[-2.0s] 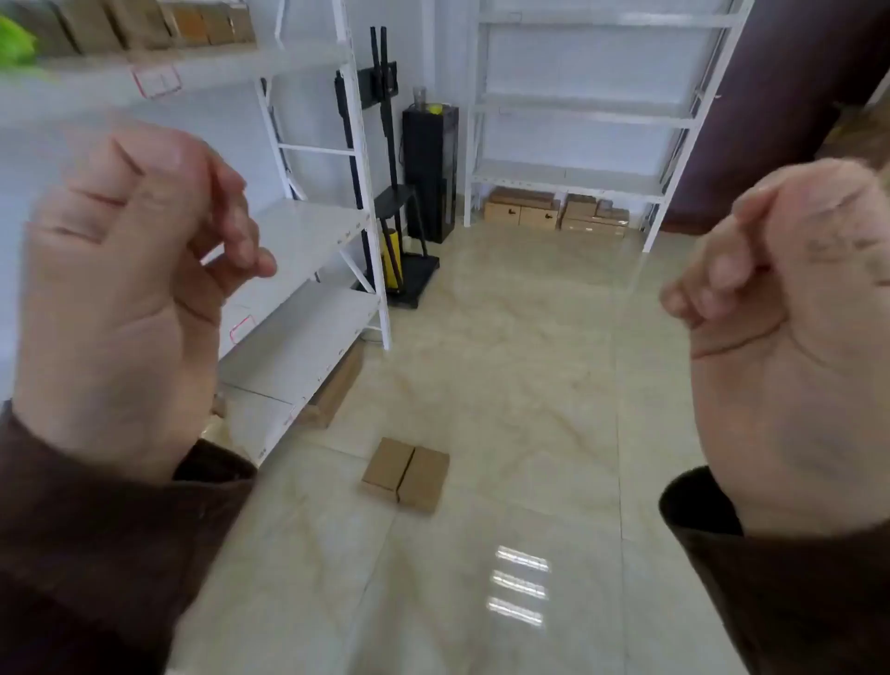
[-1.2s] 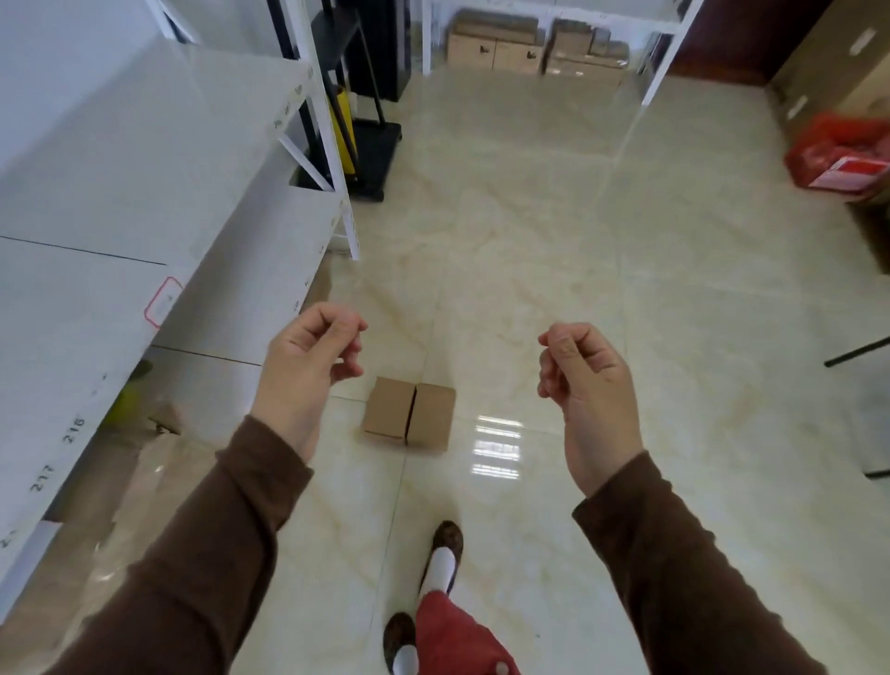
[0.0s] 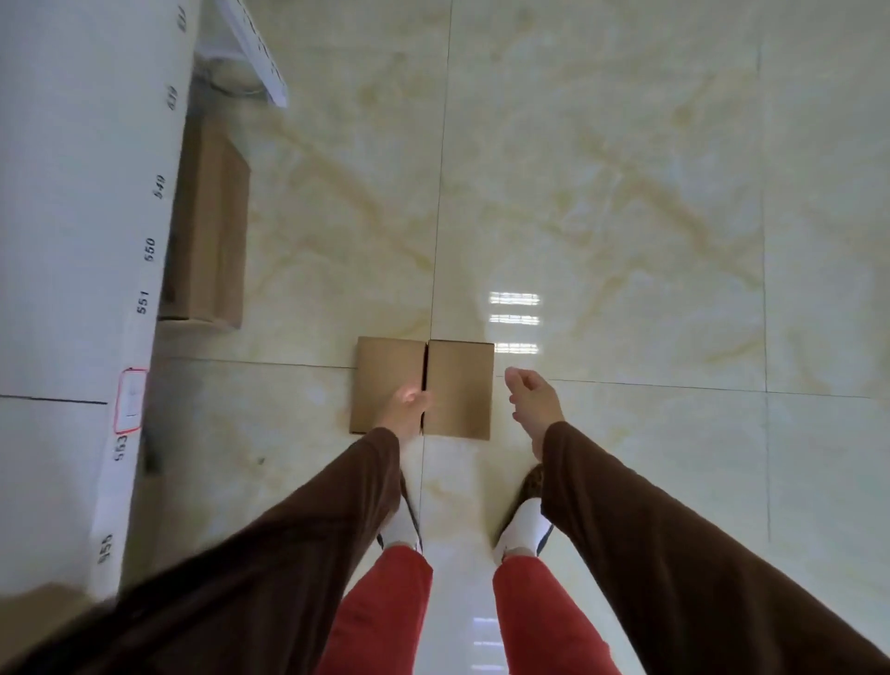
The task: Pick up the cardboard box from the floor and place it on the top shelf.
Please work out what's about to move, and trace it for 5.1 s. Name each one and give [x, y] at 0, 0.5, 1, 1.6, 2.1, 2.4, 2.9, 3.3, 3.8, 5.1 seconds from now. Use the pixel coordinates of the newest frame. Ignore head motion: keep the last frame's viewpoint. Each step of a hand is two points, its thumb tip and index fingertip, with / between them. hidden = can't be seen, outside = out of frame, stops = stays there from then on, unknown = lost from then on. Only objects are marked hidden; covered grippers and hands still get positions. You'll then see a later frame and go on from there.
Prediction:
small cardboard box with shipping label: [459, 390] [459, 390] [479, 353] hidden hidden hidden hidden hidden hidden hidden
left hand: [426, 396]/[421, 391] [440, 390]/[425, 386] [451, 366]/[453, 357] unknown
right hand: [509, 372]/[503, 375] [491, 382]/[498, 387] [515, 354]/[507, 353] unknown

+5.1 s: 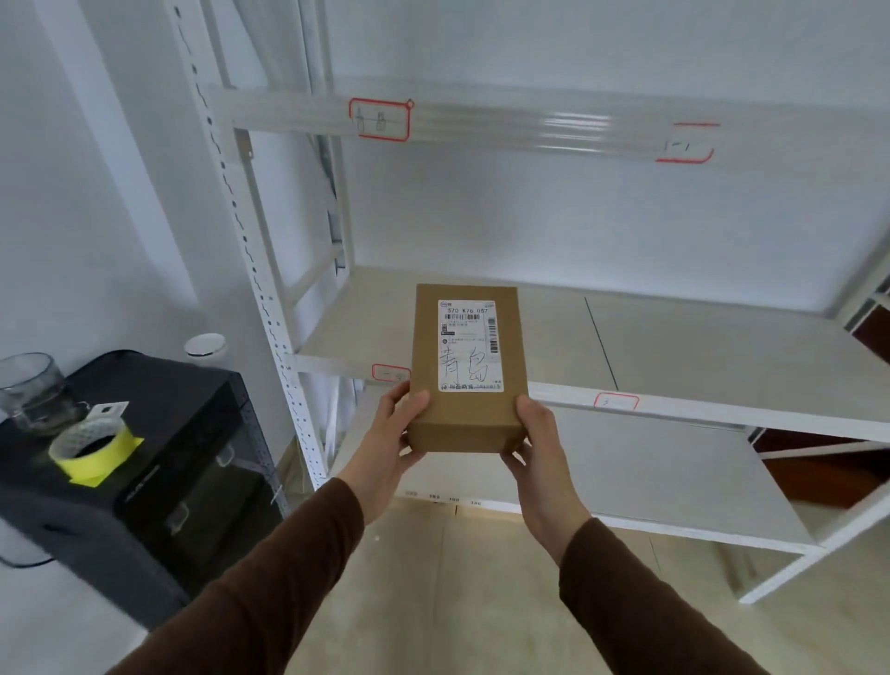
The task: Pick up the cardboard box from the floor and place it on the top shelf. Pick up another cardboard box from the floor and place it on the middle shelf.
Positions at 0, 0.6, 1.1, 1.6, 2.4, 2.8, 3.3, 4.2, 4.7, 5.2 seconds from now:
small cardboard box with shipping label: [467, 367] [391, 37] [398, 20] [406, 49] [401, 43] hidden hidden hidden hidden hidden
left hand: [430, 397]/[423, 381] [331, 108]/[334, 91] [392, 33]/[354, 4] [390, 56]/[359, 27] [300, 139]/[262, 93] [162, 336]/[107, 319] unknown
right hand: [522, 398]/[513, 398] [447, 129]/[463, 110] [433, 44]/[454, 12] [439, 64]/[471, 22] [323, 140]/[321, 125] [209, 320]/[190, 301] outside unknown

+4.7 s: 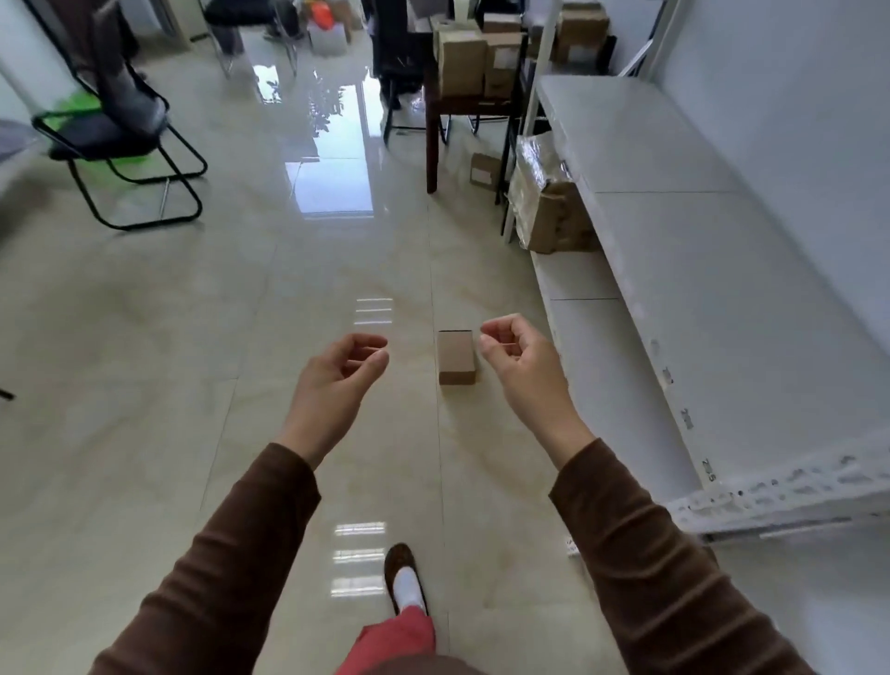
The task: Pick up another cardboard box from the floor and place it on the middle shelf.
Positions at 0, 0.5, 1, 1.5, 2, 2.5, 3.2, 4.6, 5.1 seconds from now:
small cardboard box with shipping label: [456, 356] [456, 356] [456, 356] [456, 356] [456, 356] [456, 356] [456, 356] [451, 320] [419, 111]
left hand: [385, 354]/[389, 345] [380, 177]/[383, 175] [376, 88]/[379, 88] [429, 64]/[433, 68] [516, 102]/[520, 105] [523, 162]/[524, 168] [473, 298]/[479, 309] [469, 292]/[474, 306] [460, 88]/[477, 94]
right hand: [482, 336]/[481, 332] [443, 176]/[446, 188] [427, 86]/[435, 99] [456, 84]/[453, 95] [519, 121]/[510, 122] [502, 176]/[492, 172] [446, 299]/[440, 313] [430, 285]/[437, 293] [382, 76]/[370, 62]

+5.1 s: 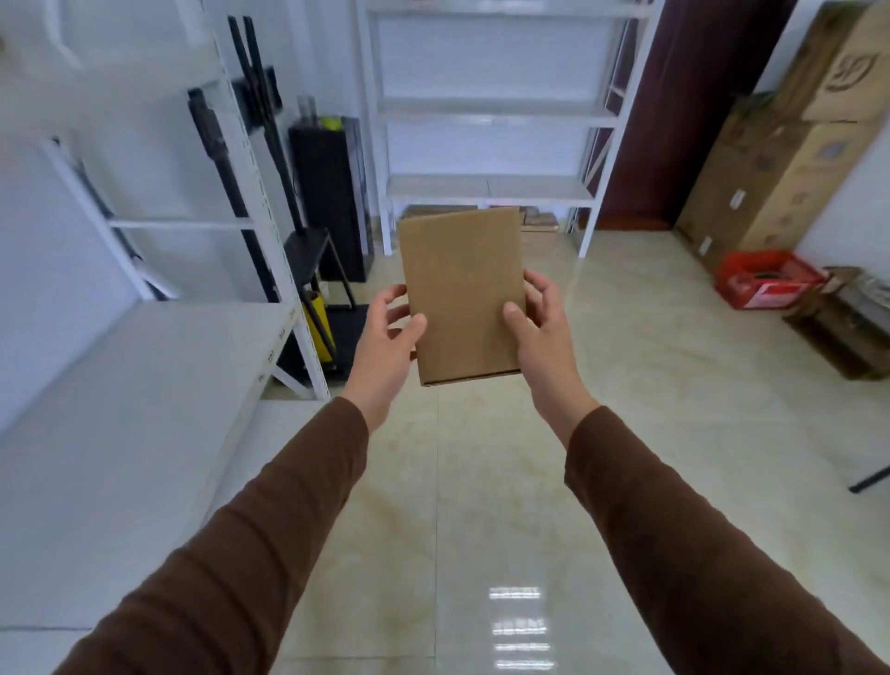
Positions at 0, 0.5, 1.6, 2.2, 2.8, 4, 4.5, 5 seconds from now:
small cardboard box with shipping label: [464, 295] [488, 170] [517, 111] [502, 87] [487, 89] [431, 78] [423, 90] [422, 89]
left hand: [419, 313]/[406, 284] [453, 176]/[430, 148] [498, 130]/[516, 90] [493, 80]/[490, 92] [479, 85]/[473, 93] [422, 73]/[424, 79] [413, 83]/[413, 91] [412, 82]/[410, 92]
right hand: [509, 306]/[517, 272] [531, 180]/[544, 146] [562, 86]/[546, 116] [514, 87]/[523, 104] [502, 80]/[500, 95] [441, 75]/[440, 84] [431, 84]/[433, 90] [431, 82]/[432, 88]

